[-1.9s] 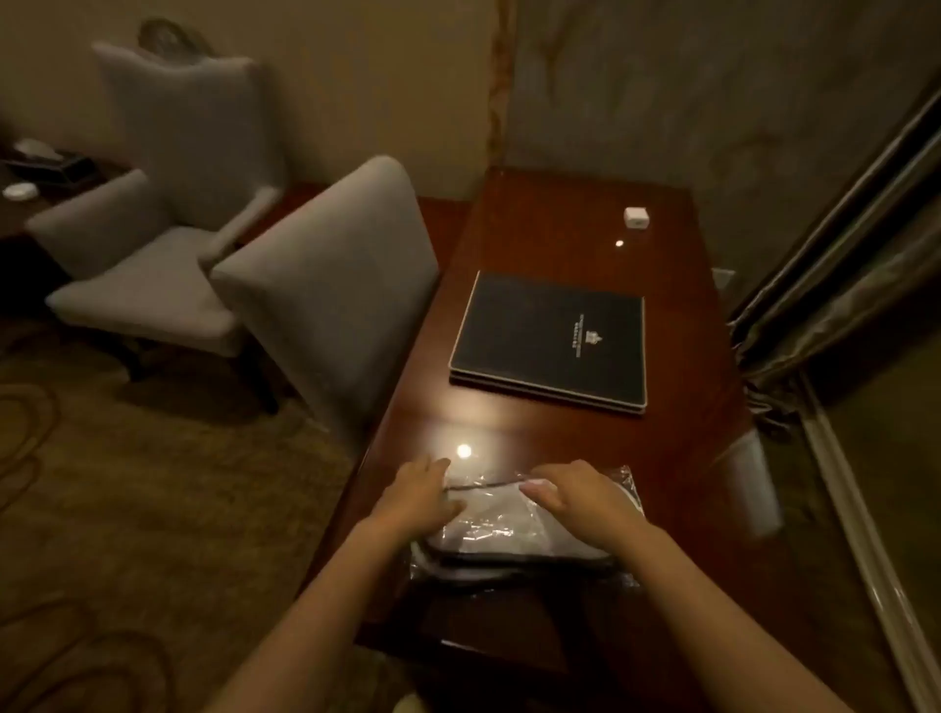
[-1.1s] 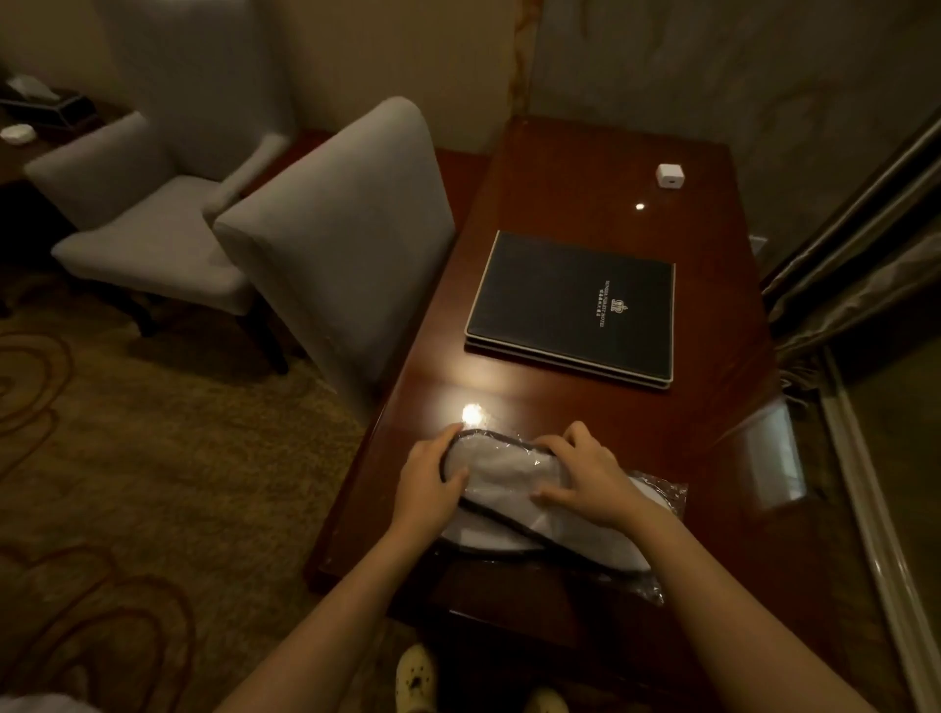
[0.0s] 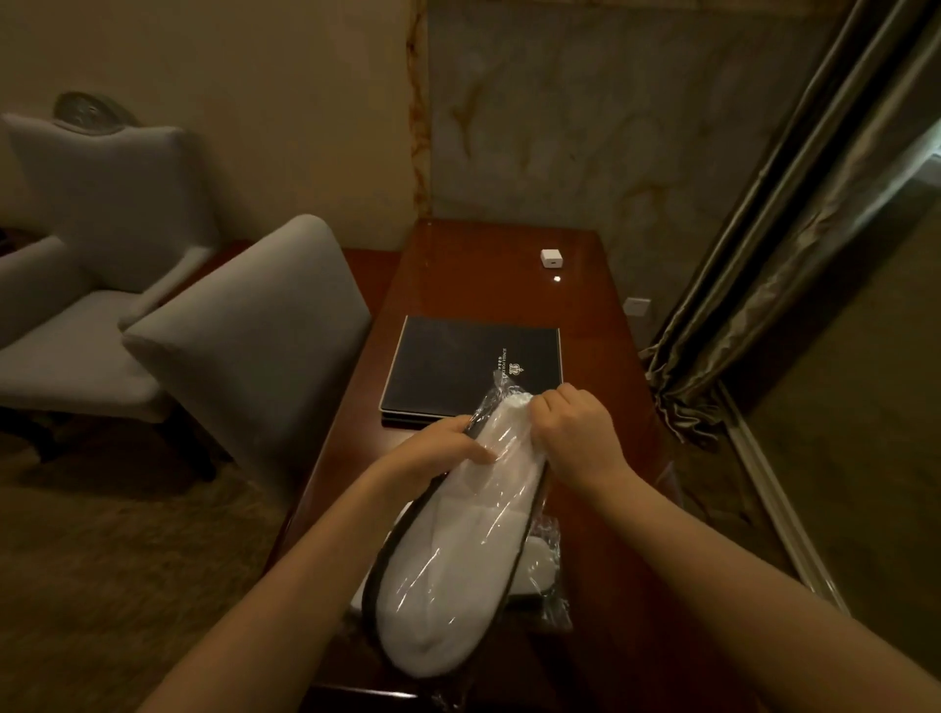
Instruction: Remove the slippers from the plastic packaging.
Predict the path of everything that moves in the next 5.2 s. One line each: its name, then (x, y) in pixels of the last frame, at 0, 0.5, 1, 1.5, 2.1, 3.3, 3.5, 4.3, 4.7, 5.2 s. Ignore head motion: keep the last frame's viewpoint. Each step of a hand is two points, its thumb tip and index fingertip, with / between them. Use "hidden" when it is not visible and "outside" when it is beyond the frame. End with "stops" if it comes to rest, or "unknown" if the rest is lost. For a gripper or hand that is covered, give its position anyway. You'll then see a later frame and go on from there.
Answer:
stacked pair of white slippers with dark trim: (462, 529) (438, 518) (447, 494) (528, 423) (589, 475) (628, 491) (626, 504) stops
white slipper with dark trim: (522, 570) (522, 570) (522, 570) (522, 570) (522, 570) (522, 570) (484, 539) (420, 507) (420, 506) (398, 503)
clear plastic slipper bag: (465, 522) (450, 508) (447, 494) (457, 430) (460, 449) (471, 477) stops
clear plastic slipper bag: (532, 579) (532, 579) (532, 579) (532, 579) (532, 579) (532, 579) (497, 533) (421, 496) (423, 484) (417, 468)
left hand: (497, 459)/(504, 440) (471, 461)/(484, 431) (477, 455)/(493, 430) (473, 422)/(478, 408) (483, 455)/(487, 429) (491, 494)/(492, 460) (493, 612)/(486, 517) (471, 512)/(475, 419) (471, 500)/(476, 405) (434, 482)/(437, 392)
right hand: (546, 437)/(545, 432) (589, 371)/(582, 363) (516, 414)/(524, 412) (606, 388)/(606, 386) (672, 473)/(685, 469) (564, 511)/(561, 468) (522, 539)/(522, 514) (533, 440)/(542, 431) (541, 421)/(547, 418) (590, 380)/(586, 379)

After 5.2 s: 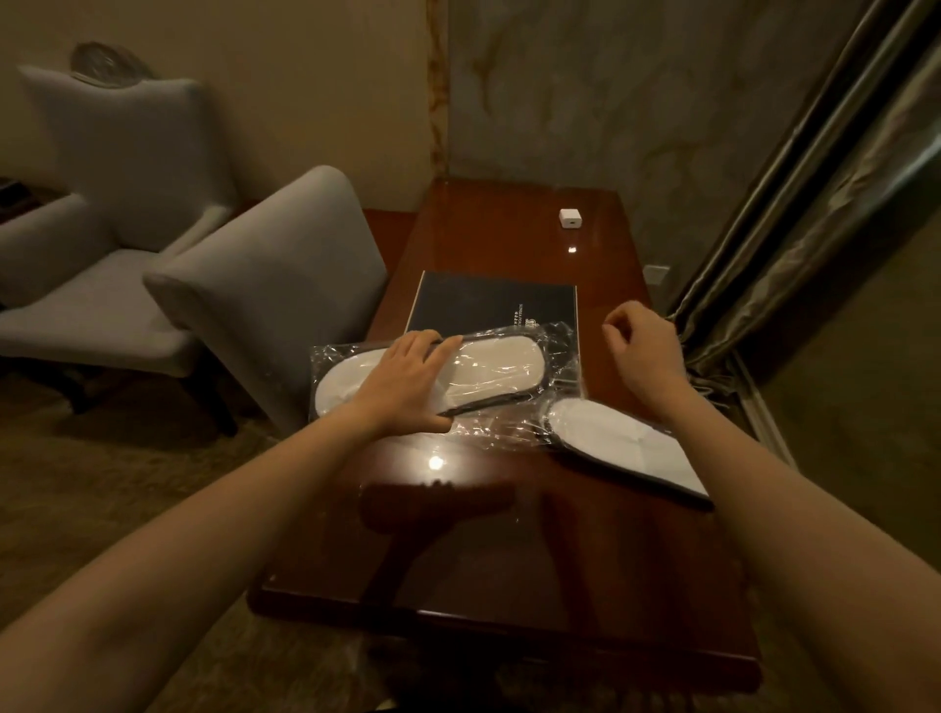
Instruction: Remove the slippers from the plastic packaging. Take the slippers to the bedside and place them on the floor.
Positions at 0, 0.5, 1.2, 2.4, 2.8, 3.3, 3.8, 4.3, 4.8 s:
stacked pair of white slippers with dark trim: (632, 445) (632, 445) (632, 445) (632, 445) (632, 445) (658, 450) (703, 421) (568, 347) (170, 429)
white slipper with dark trim: (434, 378) (458, 386) (523, 369) (595, 375) (581, 401) (568, 430) (550, 406) (437, 386) (87, 500)
clear plastic slipper bag: (444, 376) (455, 386) (429, 381) (456, 463) stops
left hand: (452, 418)/(456, 334) (465, 431)/(472, 342) (447, 392)/(465, 345) (622, 396)/(598, 387) (603, 416)/(587, 408) (581, 434)/(568, 429) (560, 410)/(543, 393) (433, 376)/(401, 357) (37, 500)/(6, 496)
right hand: (608, 323)/(604, 323) (534, 358)/(539, 355) (569, 373)/(572, 323) (669, 433)/(660, 399) (633, 439)/(636, 415) (627, 444)/(641, 410) (676, 409)/(684, 401) (550, 334)/(561, 327) (192, 395)/(208, 396)

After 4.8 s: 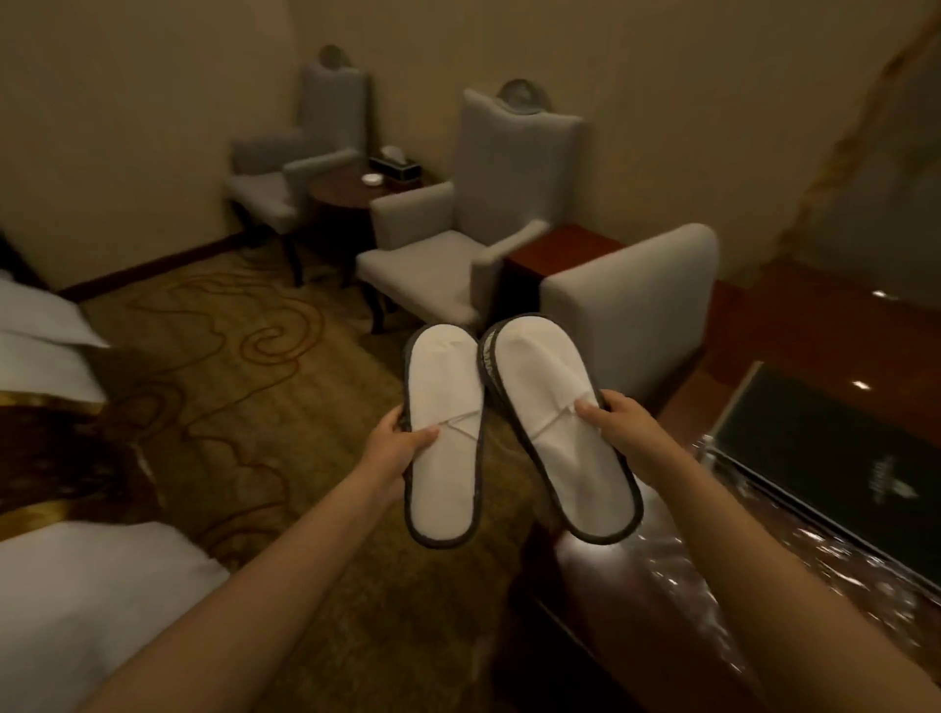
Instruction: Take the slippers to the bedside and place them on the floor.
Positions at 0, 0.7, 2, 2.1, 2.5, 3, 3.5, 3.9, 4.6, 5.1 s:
stacked pair of white slippers with dark trim: (560, 428) (336, 339) (108, 247) (85, 241) (33, 236) (82, 287) (172, 396) (194, 449) (172, 404) (172, 404)
white slipper with dark trim: (444, 434) (262, 378) (56, 283) (32, 276) outside (76, 315) (185, 413) (223, 464) (204, 432) (123, 360)
left hand: (441, 425)/(415, 407) (255, 374)/(243, 371) (48, 277)/(35, 286) (27, 271)/(13, 278) outside (78, 309)/(61, 329) (187, 410)/(176, 427) (224, 461)/(213, 477) (198, 438)/(185, 455) (113, 357)/(86, 369)
right hand: (571, 402)/(573, 406) (330, 313)/(340, 320) (95, 224)/(103, 231) (72, 218)/(80, 225) (24, 215)/(26, 222) (72, 276)/(68, 285) (163, 390)/(160, 396) (185, 444)/(182, 449) (177, 426)/(155, 436) (86, 358)/(77, 371)

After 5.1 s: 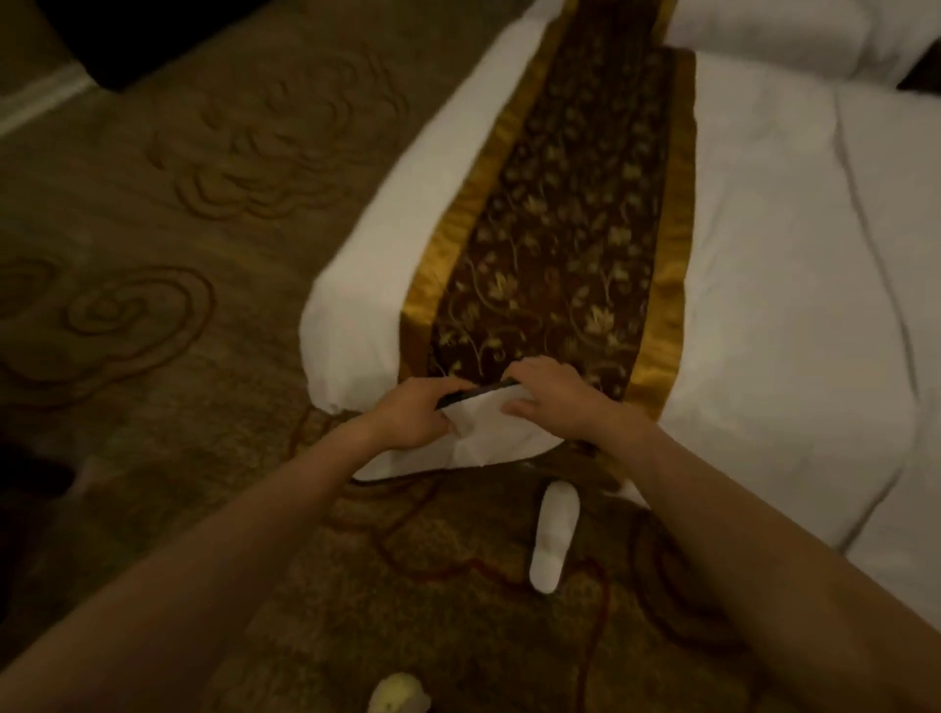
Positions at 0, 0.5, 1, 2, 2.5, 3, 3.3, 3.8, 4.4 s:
white slipper with dark trim: (463, 438) (207, 141) (180, 15) outside outside outside outside outside outside
left hand: (455, 418)/(475, 383) (164, 95)/(171, 80) outside outside outside outside outside outside outside
right hand: (502, 399)/(498, 383) (265, 60)/(274, 64) outside outside outside outside outside outside outside

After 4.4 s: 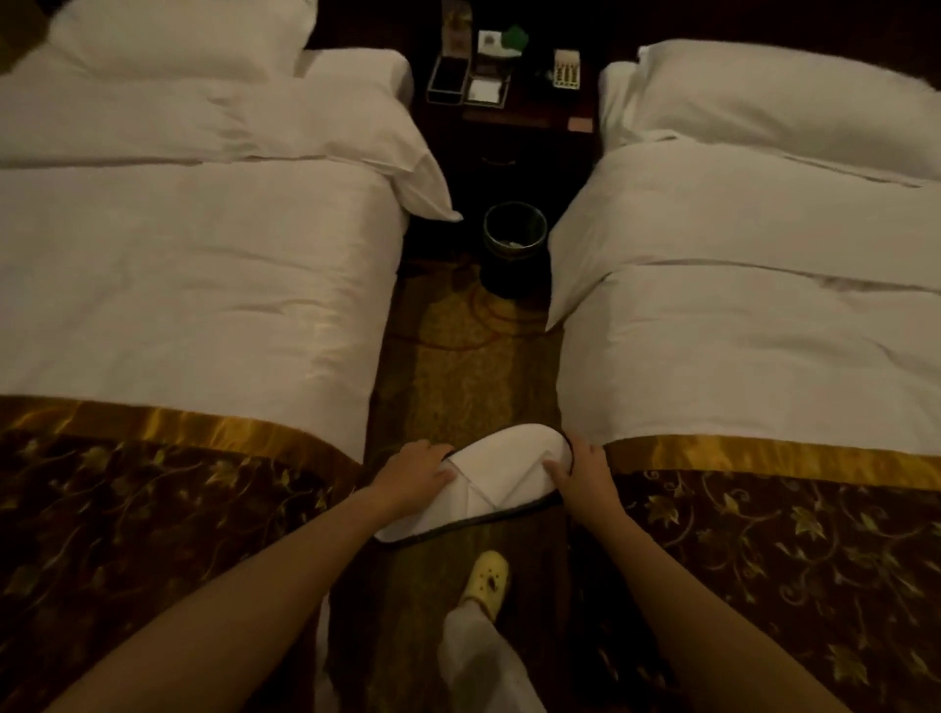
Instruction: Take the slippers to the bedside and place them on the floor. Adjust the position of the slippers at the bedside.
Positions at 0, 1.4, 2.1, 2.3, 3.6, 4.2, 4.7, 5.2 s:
white slipper with dark trim: (475, 482) (514, 429) (515, 435) (515, 437) (502, 432) (506, 439) (508, 439) (510, 457)
white slipper with dark trim: hidden hidden (537, 441) (537, 441) (549, 441) (539, 421) stops
left hand: (453, 463)/(450, 442) (517, 437)/(511, 409) (518, 427)/(506, 414) (518, 427)/(504, 417) (496, 433)/(491, 426) (502, 446)/(503, 442) (484, 443)/(504, 413) (492, 459)/(503, 428)
right hand: (546, 455)/(566, 429) (546, 427)/(561, 423) (532, 428)/(559, 440) (535, 432)/(558, 441) (528, 442)/(549, 423) (520, 421)/(530, 405) (509, 459)/(523, 434) (534, 451)/(548, 438)

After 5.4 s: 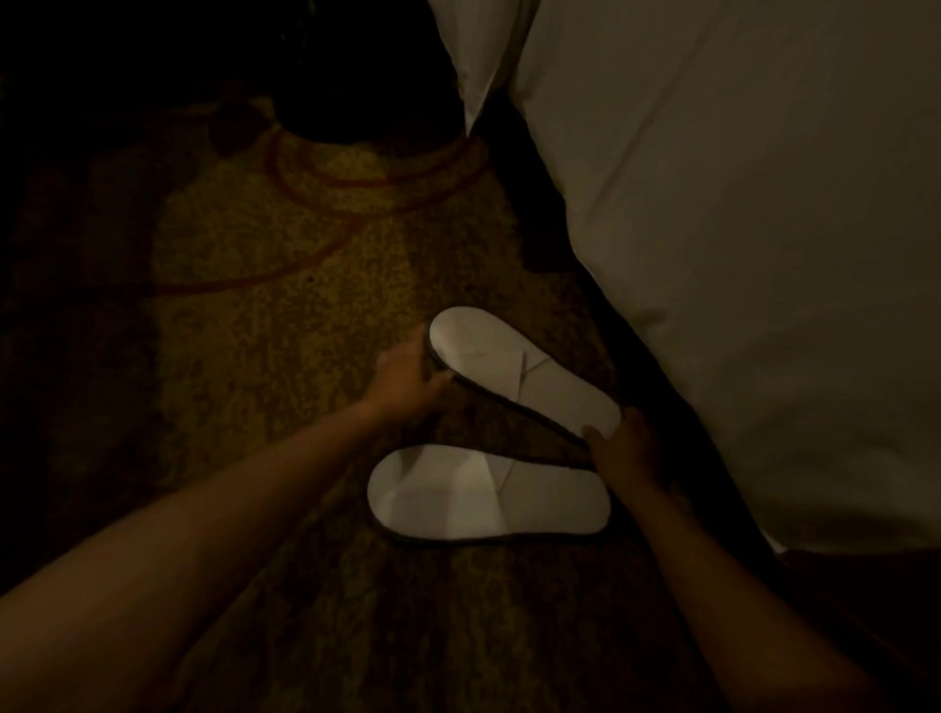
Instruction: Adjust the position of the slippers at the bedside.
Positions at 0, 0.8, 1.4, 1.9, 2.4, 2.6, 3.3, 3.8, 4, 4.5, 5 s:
white slipper with dark trim: (488, 495) (488, 495) (486, 489) (494, 490) (521, 473) (521, 473) hidden hidden hidden hidden hidden
white slipper with dark trim: (525, 373) (459, 349) (461, 349) (461, 349) (461, 349) (461, 349) hidden hidden hidden hidden hidden
left hand: (452, 370)/(429, 320) (404, 365)/(371, 333) (445, 538)/(443, 442) (476, 550)/(442, 453) (417, 415)/(391, 367) outside/(426, 27) unknown
right hand: (584, 424)/(616, 403) (538, 348)/(555, 308) (563, 458)/(597, 428) (571, 440)/(585, 416) (503, 380)/(537, 388) outside/(793, 86) unknown

